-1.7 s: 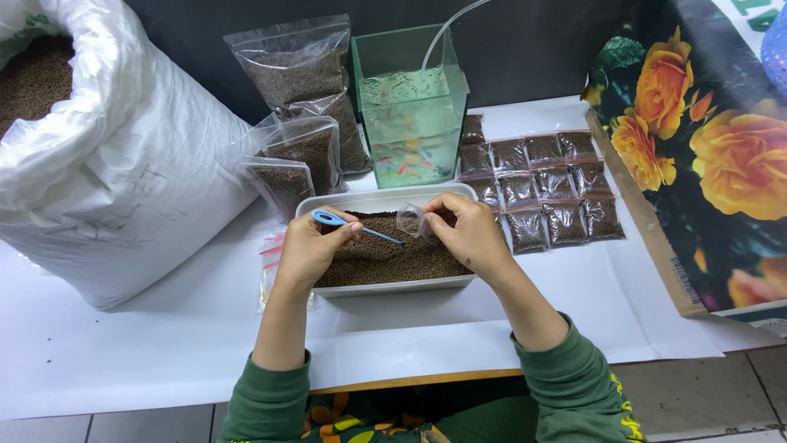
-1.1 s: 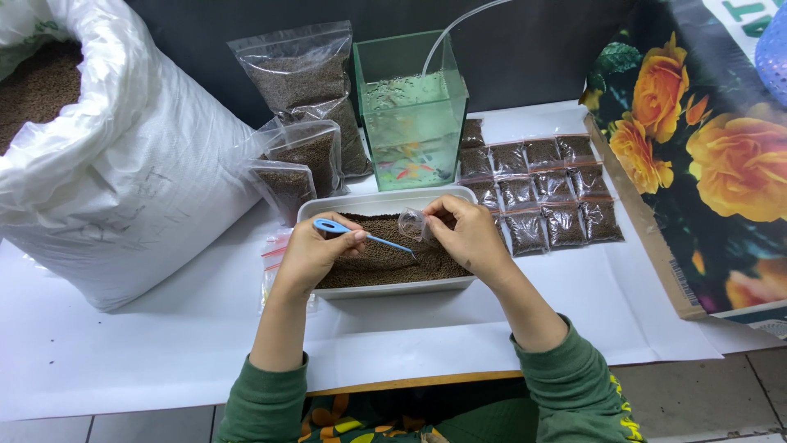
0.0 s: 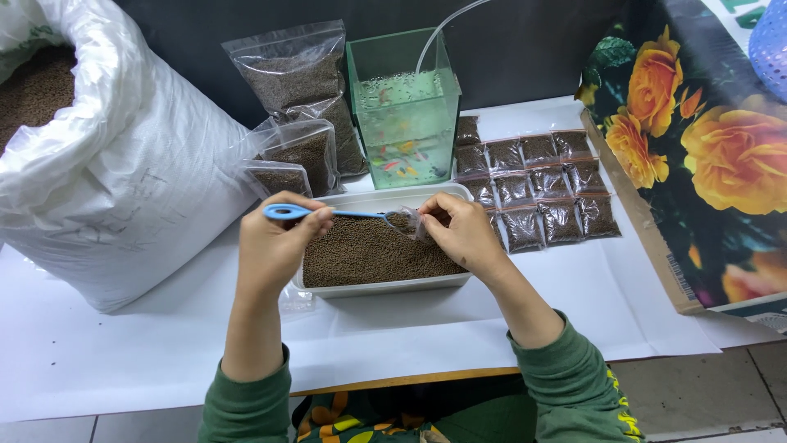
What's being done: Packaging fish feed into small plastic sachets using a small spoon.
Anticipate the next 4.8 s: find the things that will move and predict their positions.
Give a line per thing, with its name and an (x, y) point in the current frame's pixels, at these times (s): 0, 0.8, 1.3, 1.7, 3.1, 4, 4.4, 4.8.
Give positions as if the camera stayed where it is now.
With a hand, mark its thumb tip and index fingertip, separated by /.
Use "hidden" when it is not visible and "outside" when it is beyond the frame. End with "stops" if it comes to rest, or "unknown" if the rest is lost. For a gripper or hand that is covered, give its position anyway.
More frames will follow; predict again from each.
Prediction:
small blue plastic spoon: (339, 214) (368, 228) (371, 244) (364, 235) (328, 209) (376, 247) (361, 244) (327, 208)
left hand: (332, 212)/(326, 208) (355, 228)/(352, 222) (365, 241)/(362, 235) (354, 230)/(351, 227) (327, 207)/(318, 203) (373, 248)/(367, 239) (349, 244)/(342, 236) (316, 209)/(307, 202)

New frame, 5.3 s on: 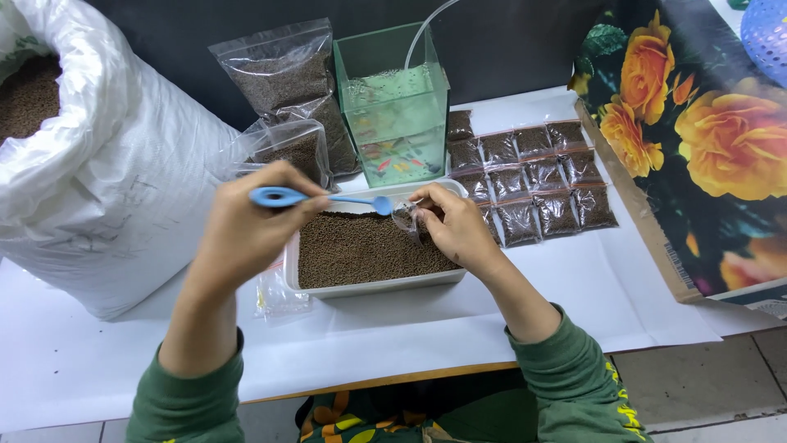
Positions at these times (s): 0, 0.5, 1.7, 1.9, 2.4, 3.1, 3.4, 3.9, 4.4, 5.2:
small blue plastic spoon: (327, 198) (368, 240) (363, 241) (343, 237) (351, 204) (342, 235) (350, 245) (349, 250) (326, 242) (354, 225)
left hand: (329, 204)/(326, 195) (362, 242)/(361, 234) (351, 237)/(344, 233) (326, 235)/(320, 232) (348, 203)/(342, 198) (335, 235)/(330, 230) (344, 248)/(338, 240) (351, 257)/(345, 245) (313, 248)/(300, 243) (342, 235)/(349, 227)
right hand: (421, 213)/(410, 198) (423, 209)/(403, 195) (429, 213)/(417, 206) (427, 217)/(417, 208) (426, 216)/(416, 207) (428, 212)/(408, 210) (426, 213)/(408, 213) (425, 215)/(407, 216) (429, 216)/(415, 216) (428, 216)/(415, 212)

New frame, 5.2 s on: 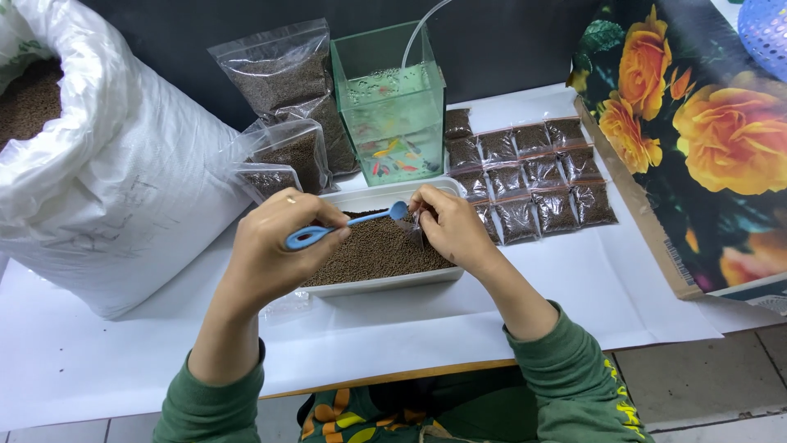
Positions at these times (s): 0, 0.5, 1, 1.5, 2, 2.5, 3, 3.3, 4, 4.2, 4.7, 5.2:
small blue plastic spoon: (349, 223) (316, 236) (343, 228) (357, 243) (355, 239) (332, 238) (329, 222) (326, 229) (315, 230) (329, 237) (337, 247) (343, 253)
small clear plastic sachet: (413, 220) (399, 216) (403, 220) (406, 212) (402, 215) (402, 217) (403, 223) (400, 222) stops
left hand: (338, 232)/(344, 225) (304, 241)/(311, 237) (333, 228)/(335, 223) (354, 242)/(350, 235) (349, 237)/(344, 233) (314, 238)/(308, 235) (326, 230)/(319, 224) (324, 236)/(318, 232) (306, 231)/(300, 219) (324, 241)/(324, 239) (332, 250)/(329, 242) (343, 259)/(341, 251)
right hand: (425, 214)/(412, 211) (412, 218)/(408, 213) (416, 213)/(407, 201) (418, 207)/(410, 187) (415, 212)/(405, 194) (414, 214)/(404, 195) (412, 220)/(398, 200) (412, 220)/(398, 201) (411, 218)/(397, 200) (411, 217)/(397, 201) stops

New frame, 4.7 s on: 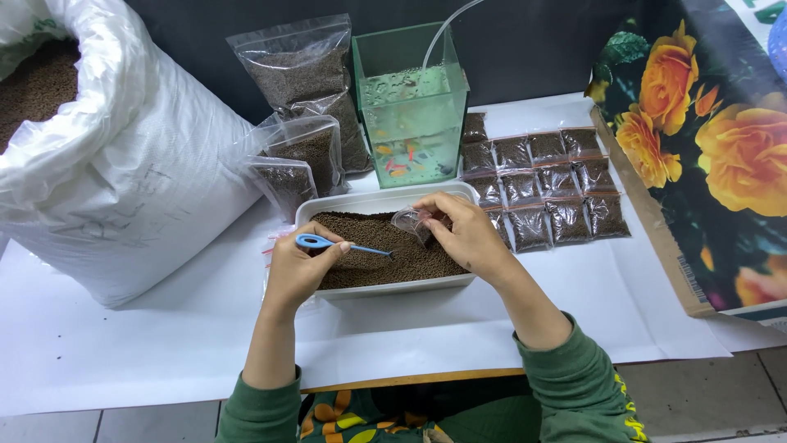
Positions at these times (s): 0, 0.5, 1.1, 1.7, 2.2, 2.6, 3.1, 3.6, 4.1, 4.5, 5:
small blue plastic spoon: (352, 247) (359, 254) (352, 251) (343, 221) (311, 221) (342, 245) (346, 238) (352, 246) (349, 242) (336, 228) (345, 212)
left hand: (347, 250)/(344, 242) (358, 261)/(357, 252) (342, 252)/(331, 242) (342, 227)/(331, 225) (305, 224)/(302, 227) (337, 248)/(337, 245) (344, 238)/(338, 236) (348, 243)/(339, 239) (339, 235)/(328, 237) (316, 219)/(307, 225) (330, 201)/(320, 211)

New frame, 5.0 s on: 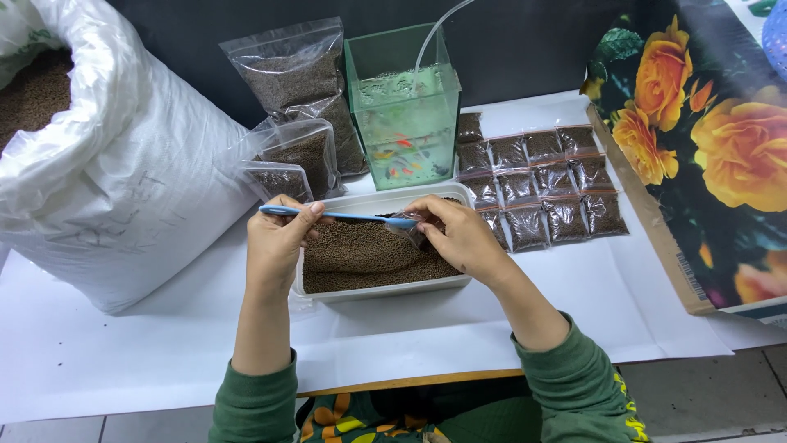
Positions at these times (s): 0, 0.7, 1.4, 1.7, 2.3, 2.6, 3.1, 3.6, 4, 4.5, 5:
small blue plastic spoon: (338, 215) (339, 239) (351, 248) (347, 244) (341, 238) (331, 224) (335, 223) (317, 220) (321, 230) (346, 237) (346, 240)
left hand: (323, 204)/(313, 215) (334, 236)/(333, 233) (348, 244)/(348, 243) (344, 240)/(345, 239) (324, 225)/(320, 230) (307, 214)/(306, 222) (316, 212)/(314, 220) (273, 209)/(281, 209) (311, 216)/(312, 207) (342, 235)/(341, 232) (342, 231)/(342, 232)

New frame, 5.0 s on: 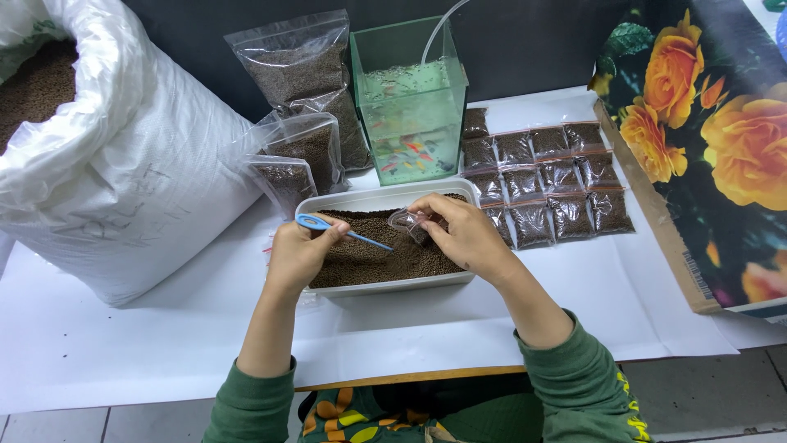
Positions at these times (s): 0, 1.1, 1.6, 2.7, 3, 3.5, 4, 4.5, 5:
small blue plastic spoon: (350, 235) (331, 212) (324, 230) (350, 242) (349, 239) (350, 240) (331, 220) (334, 226) (321, 218)
left hand: (346, 226)/(346, 226) (315, 208)/(312, 209) (321, 231)/(318, 233) (348, 235)/(348, 236) (343, 227)/(343, 230) (338, 226)/(337, 230) (300, 210)/(305, 215) (335, 229)/(328, 227) (313, 215)/(310, 220)

